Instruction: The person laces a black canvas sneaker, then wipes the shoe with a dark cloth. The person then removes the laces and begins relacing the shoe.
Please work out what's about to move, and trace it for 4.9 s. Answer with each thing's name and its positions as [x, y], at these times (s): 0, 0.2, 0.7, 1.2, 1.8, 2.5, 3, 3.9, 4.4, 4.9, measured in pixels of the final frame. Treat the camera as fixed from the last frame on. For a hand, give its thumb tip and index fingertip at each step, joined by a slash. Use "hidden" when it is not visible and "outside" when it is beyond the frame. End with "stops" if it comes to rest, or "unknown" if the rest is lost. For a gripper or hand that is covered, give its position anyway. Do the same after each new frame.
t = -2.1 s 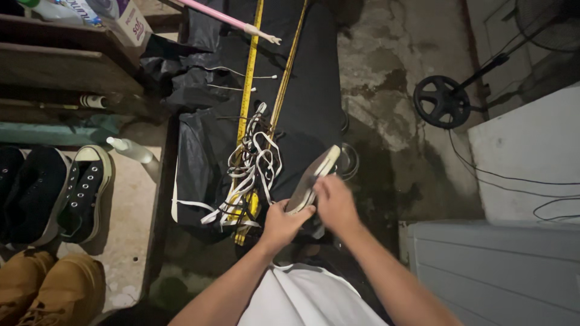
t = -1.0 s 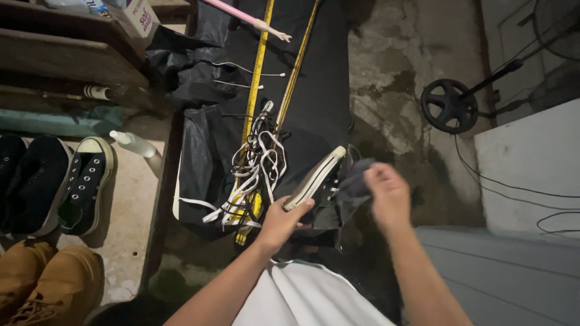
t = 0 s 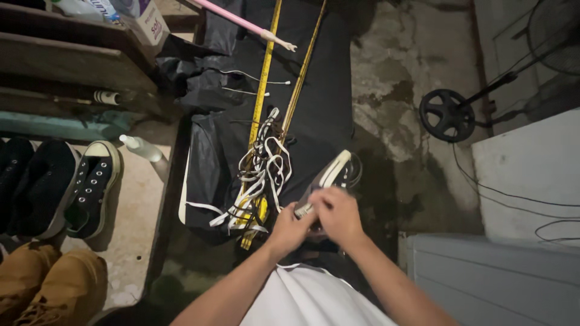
dark gray cloth: [321, 192] [331, 195] [324, 195] [319, 200] [319, 198] [321, 197] [334, 197] [358, 212] [374, 220] [371, 195]
left hand: [317, 210]/[314, 209] [317, 212]/[311, 208] [315, 208]/[316, 210] [306, 191]/[319, 202] [307, 194]/[321, 202] [310, 194]/[324, 202] [314, 192]/[323, 200] [291, 188]/[306, 193] [295, 183]/[300, 187] [298, 193]/[304, 194]
right hand: [315, 197]/[315, 194] [319, 191]/[320, 188] [317, 197]/[318, 192] [316, 202]/[317, 197] [320, 195]/[320, 193] [324, 196]/[325, 193] [331, 184]/[333, 182] [393, 199]/[386, 196] [414, 204]/[402, 196] [384, 185]/[377, 178]

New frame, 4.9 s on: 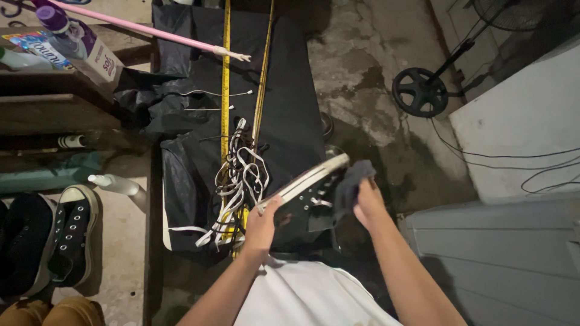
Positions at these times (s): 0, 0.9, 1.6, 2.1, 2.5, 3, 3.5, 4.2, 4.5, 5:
black canvas sneaker with white laces: [306, 192] [299, 201] [307, 205] [312, 200] [313, 201] [296, 204] [297, 210] [302, 212] stops
dark gray cloth: [352, 187] [322, 150] [324, 146] [316, 144] [338, 138] [335, 143] [323, 141] stops
left hand: [277, 199]/[285, 198] [312, 205]/[304, 197] [321, 207]/[307, 194] [323, 219]/[305, 193] [318, 213]/[314, 191] [298, 205]/[301, 198] [303, 204]/[303, 201] [311, 210]/[312, 207] [299, 163]/[322, 183] [299, 152]/[326, 164]
right hand: [361, 174]/[354, 169] [331, 154]/[332, 143] [328, 152]/[332, 137] [335, 134]/[323, 143] [359, 141]/[344, 144] [324, 169]/[334, 151] [312, 155]/[323, 134] [327, 139]/[326, 144] [332, 130]/[328, 150] [324, 128]/[330, 148]

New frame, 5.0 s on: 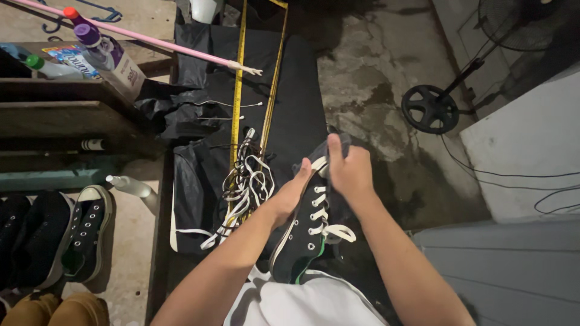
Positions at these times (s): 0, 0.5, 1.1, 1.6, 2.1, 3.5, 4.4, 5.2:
black canvas sneaker with white laces: [306, 220] [300, 210] [318, 193] [290, 202] [296, 201] [298, 206] [303, 205] [301, 201]
dark gray cloth: [331, 149] [341, 155] [350, 167] [342, 185] [310, 204] [333, 200] [329, 244] [320, 211]
left hand: [306, 159]/[333, 173] [291, 152]/[327, 175] [312, 219]/[291, 206] [287, 199]/[282, 207] [285, 194]/[291, 200] [288, 204]/[298, 204] [313, 226]/[309, 224] [310, 221]/[307, 219]
right hand: [331, 137]/[336, 157] [333, 173]/[334, 163] [337, 167]/[340, 168] [352, 186]/[350, 188] [306, 220]/[306, 202] [334, 193]/[333, 185] [321, 228]/[316, 223] [327, 205]/[323, 197]

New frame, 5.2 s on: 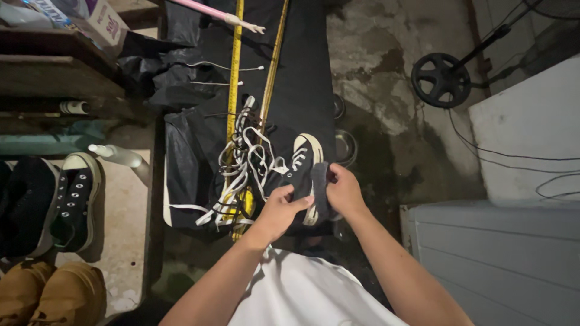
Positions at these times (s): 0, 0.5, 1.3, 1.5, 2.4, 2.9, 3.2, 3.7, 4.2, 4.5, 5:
dark gray cloth: [322, 188] [331, 191] [327, 186] [326, 180] [322, 183] [322, 175] [320, 188] [322, 147] [318, 152] [318, 149] [319, 146]
left hand: [311, 200]/[308, 197] [318, 209]/[316, 198] [322, 207]/[319, 198] [321, 205]/[320, 194] [316, 202]/[315, 192] [317, 204]/[316, 193] [315, 206]/[314, 197] [314, 206]/[313, 196] [315, 207]/[314, 198] [316, 207]/[313, 198] [316, 205]/[312, 194]
right hand: [330, 182]/[326, 174] [331, 195]/[328, 188] [327, 195]/[329, 191] [326, 186]/[331, 184] [321, 192]/[322, 187] [321, 183]/[324, 181] [321, 197]/[323, 192] [320, 153]/[325, 149] [319, 158]/[320, 153] [319, 156]/[322, 154] [319, 152]/[323, 149]

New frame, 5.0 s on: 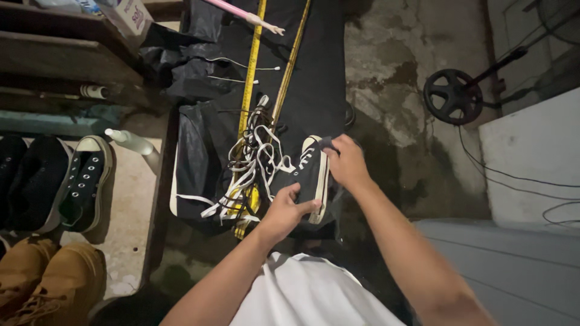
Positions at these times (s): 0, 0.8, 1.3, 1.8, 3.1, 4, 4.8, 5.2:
black canvas sneaker with white laces: [310, 178] [299, 184] [299, 188] [295, 187] [301, 180] stops
dark gray cloth: [327, 145] [348, 170] [321, 156] [307, 148] [312, 140] [332, 150] [310, 146] [311, 144]
left hand: [320, 202]/[317, 191] [302, 209]/[298, 206] [301, 216]/[290, 220] [299, 213]/[295, 214] [311, 215]/[295, 216] stops
right hand: [327, 151]/[330, 148] [362, 165]/[358, 161] [319, 159]/[326, 151] [309, 137]/[312, 134] [310, 146]/[314, 141] [335, 138]/[341, 137] [309, 160]/[315, 137] [312, 143]/[318, 137]

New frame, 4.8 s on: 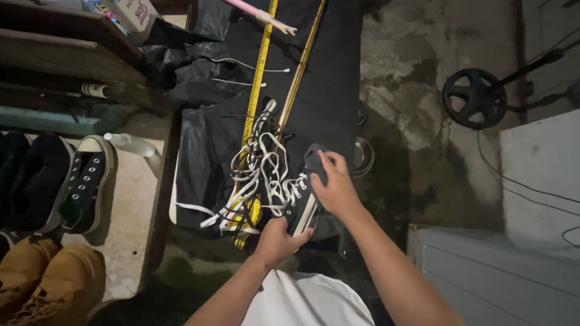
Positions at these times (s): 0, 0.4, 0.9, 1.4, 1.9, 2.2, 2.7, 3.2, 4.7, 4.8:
black canvas sneaker with white laces: [304, 197] [305, 200] [309, 202] [315, 203] [319, 210] [328, 195] [335, 236] [323, 234] [296, 201] [296, 207]
dark gray cloth: [315, 161] [317, 155] [319, 162] [330, 164] [395, 178] [390, 216] [359, 230] [329, 243] [297, 221] [307, 214]
left hand: [309, 233]/[289, 237] [311, 234]/[291, 235] [313, 239]/[293, 240] [323, 240]/[298, 244] [322, 215]/[307, 230] [331, 200]/[332, 192] [349, 213]/[354, 223] [331, 213]/[335, 225] [290, 192]/[297, 198] [294, 194]/[298, 203]
right hand: [313, 176]/[321, 152] [318, 156]/[324, 148] [315, 165]/[321, 156] [334, 137]/[339, 141] [417, 176]/[413, 176] [418, 218]/[413, 208] [347, 249]/[366, 227] [366, 210]/[355, 208] [308, 214]/[312, 210] [317, 203]/[318, 200]

